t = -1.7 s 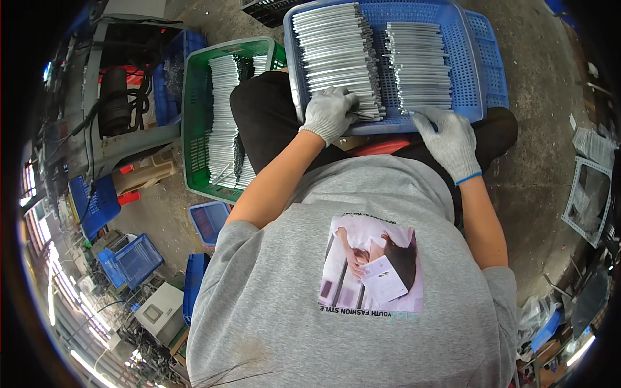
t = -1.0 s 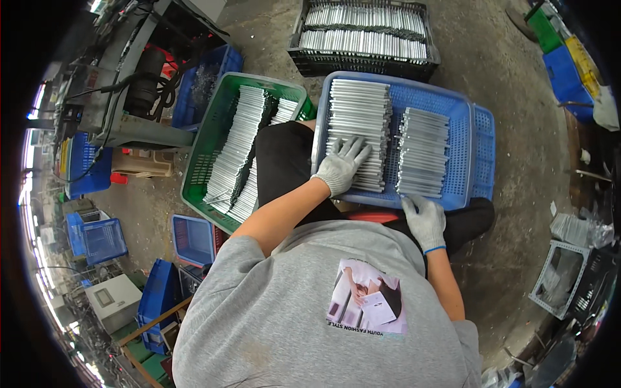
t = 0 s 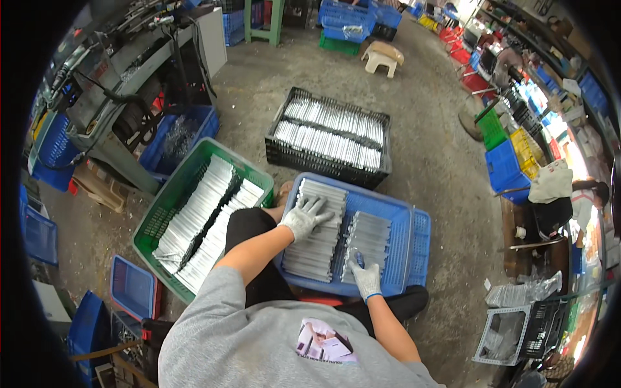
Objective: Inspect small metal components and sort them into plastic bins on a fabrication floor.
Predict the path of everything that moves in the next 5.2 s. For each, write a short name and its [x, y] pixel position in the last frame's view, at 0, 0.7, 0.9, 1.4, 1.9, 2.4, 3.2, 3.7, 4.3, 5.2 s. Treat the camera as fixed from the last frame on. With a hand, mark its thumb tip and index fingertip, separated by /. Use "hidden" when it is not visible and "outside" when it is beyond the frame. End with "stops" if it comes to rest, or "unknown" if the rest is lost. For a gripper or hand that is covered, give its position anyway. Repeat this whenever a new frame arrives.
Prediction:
blue-handled deburring tool: [360, 260] [347, 231] [370, 247] [398, 265] [395, 262] [393, 257] [408, 273] [357, 282] [334, 292] [260, 257]
bundle of silver metal tubes: hidden hidden hidden [367, 278] [366, 275] [372, 281] [381, 276] [359, 236] [349, 258] [254, 270]
left hand: [317, 227]/[330, 212] [318, 237]/[334, 211] [330, 242]/[347, 219] [357, 283]/[366, 260] [364, 286]/[362, 270] [372, 289]/[361, 279] [371, 288]/[369, 280] [377, 238]/[376, 231] [363, 273]/[366, 260] [272, 259]/[276, 260]
right hand: [351, 261]/[353, 257] [337, 233]/[337, 230] [360, 247]/[359, 244] [390, 265]/[393, 258] [388, 262]/[390, 254] [388, 259]/[389, 253] [426, 261]/[425, 257] [371, 259]/[358, 255] [350, 268]/[341, 259] [256, 270]/[228, 268]

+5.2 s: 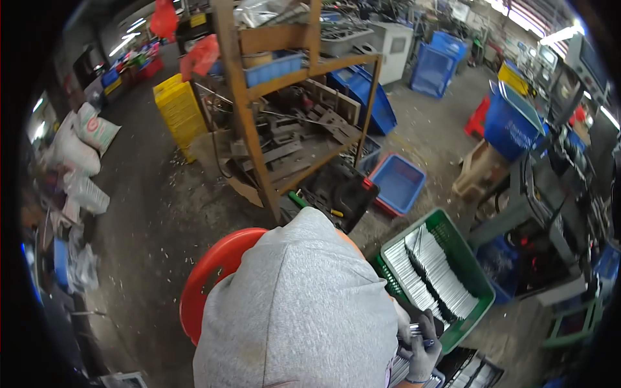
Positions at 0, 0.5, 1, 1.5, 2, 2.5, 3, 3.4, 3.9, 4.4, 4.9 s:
blue-handled deburring tool: [427, 343] [423, 326] [416, 332] hidden hidden hidden hidden [387, 376] [380, 374] [381, 365] [390, 359]
bundle of silver metal tubes: [411, 331] [453, 307] [449, 319] [446, 314] [444, 308] [441, 310] [426, 313] [427, 330] [418, 331] [412, 328] [409, 329]
left hand: [410, 345]/[404, 346] [464, 317]/[462, 313] [453, 334]/[461, 330] [444, 329]/[452, 324] [441, 324]/[448, 319] [435, 324]/[445, 323] [418, 318]/[431, 323] [413, 333]/[418, 337] [405, 331]/[409, 335] [400, 329]/[404, 331] [399, 329]/[403, 333]
right hand: [419, 338]/[426, 314] [434, 321]/[431, 308] [431, 328]/[427, 315] [421, 329]/[412, 318] [414, 331]/[406, 322] [418, 336]/[410, 329] [405, 351]/[403, 348] [387, 373]/[391, 373] [379, 371]/[379, 369] [380, 362]/[385, 363] [390, 359]/[390, 359]

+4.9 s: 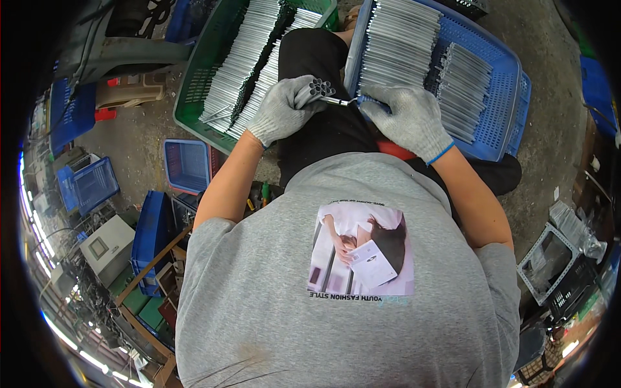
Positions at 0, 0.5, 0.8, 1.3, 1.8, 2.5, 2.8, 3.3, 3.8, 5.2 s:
blue-handled deburring tool: [371, 102] [372, 104] [371, 105] [370, 102] [394, 90] [445, 109] [438, 122] [429, 134] [423, 133] [434, 124]
bundle of silver metal tubes: [311, 94] [318, 97] [316, 97] [314, 96] [325, 79] [394, 91] [385, 90] [374, 104] [374, 109] [379, 104]
left hand: [318, 107]/[321, 99] [320, 104]/[321, 96] [320, 106]/[321, 98] [320, 105]/[318, 98] [329, 92]/[330, 81] [392, 97]/[393, 89] [387, 100]/[386, 88] [375, 115]/[377, 105] [377, 117]/[380, 108] [380, 108]/[384, 97]
right hand: [369, 104]/[371, 99] [369, 108]/[372, 103] [369, 109]/[372, 102] [369, 105]/[373, 102] [387, 93]/[389, 88] [440, 108]/[445, 104] [435, 120]/[437, 114] [429, 136]/[428, 126] [424, 138]/[427, 133] [432, 124]/[428, 120]

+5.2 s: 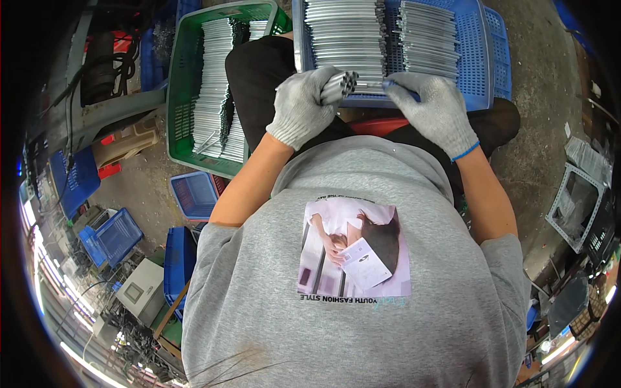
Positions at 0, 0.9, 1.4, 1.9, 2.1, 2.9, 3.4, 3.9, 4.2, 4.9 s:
blue-handled deburring tool: [398, 88] [406, 97] [389, 109] [388, 109] [391, 106] [386, 109] [420, 90] [407, 98] [400, 105] [393, 107]
bundle of silver metal tubes: [335, 87] [338, 83] [324, 113] [319, 113] [319, 114] [319, 113] [358, 80] [341, 86] [328, 95] [327, 105]
left hand: [338, 91]/[337, 79] [339, 90]/[342, 75] [330, 111]/[343, 99] [331, 111]/[341, 99] [331, 112]/[342, 101] [330, 111]/[342, 100] [349, 84]/[359, 73] [336, 92]/[343, 77] [335, 104]/[337, 88] [341, 112]/[342, 97]
right hand: [393, 89]/[391, 87] [405, 97]/[407, 101] [391, 111]/[396, 110] [390, 117]/[389, 107] [391, 112]/[390, 103] [383, 121]/[384, 111] [418, 89]/[420, 98] [406, 98]/[410, 106] [397, 105]/[401, 111] unknown

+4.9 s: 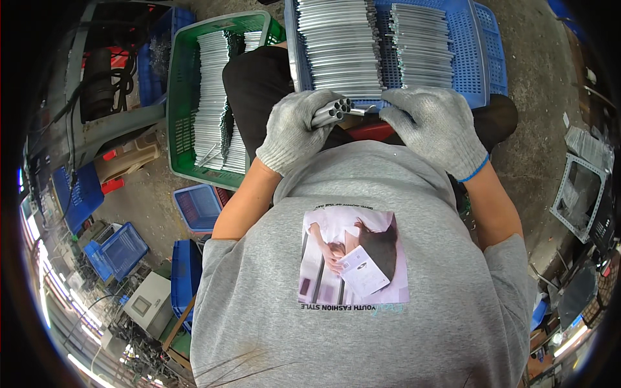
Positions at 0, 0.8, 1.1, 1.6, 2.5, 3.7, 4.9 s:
blue-handled deburring tool: [391, 112] [384, 114] [387, 103] [393, 93] [396, 104] [389, 108] [405, 89]
bundle of silver metal tubes: [325, 113] [321, 118] [321, 117] [331, 98] [328, 98] [320, 117] [338, 94]
left hand: [340, 120]/[339, 104] [329, 116]/[338, 101] [329, 117]/[339, 101] [332, 102]/[339, 85] [336, 109]/[344, 91] [335, 117]/[346, 104] [343, 96]/[352, 83]

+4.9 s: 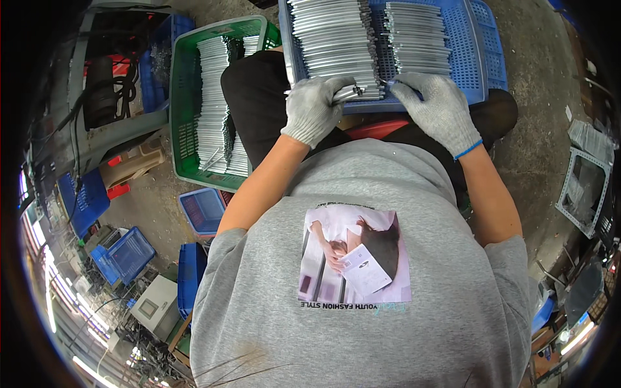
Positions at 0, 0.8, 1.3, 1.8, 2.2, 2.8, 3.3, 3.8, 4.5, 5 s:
blue-handled deburring tool: [400, 87] [394, 104] [388, 106] [387, 104] [387, 102] [388, 97] [413, 93] [393, 102] [382, 112] [382, 106]
bundle of silver metal tubes: [335, 95] [326, 97] [323, 112] [321, 116] [321, 116] [324, 104] [349, 77] [325, 97] [321, 115] [319, 118]
left hand: [340, 97]/[348, 84] [331, 102]/[339, 90] [340, 113]/[343, 101] [335, 113]/[342, 101] [337, 114]/[342, 103] [339, 99]/[345, 88] [346, 81]/[348, 73] [333, 100]/[338, 87] [346, 114]/[348, 100] [346, 117]/[347, 100]
right hand: [398, 87]/[401, 97] [395, 111]/[396, 103] [388, 113]/[389, 104] [384, 105]/[390, 114] [385, 107]/[386, 100] [386, 97]/[386, 96] [410, 92]/[410, 95] [393, 104]/[395, 106] [385, 118]/[387, 112] [383, 113]/[386, 110]

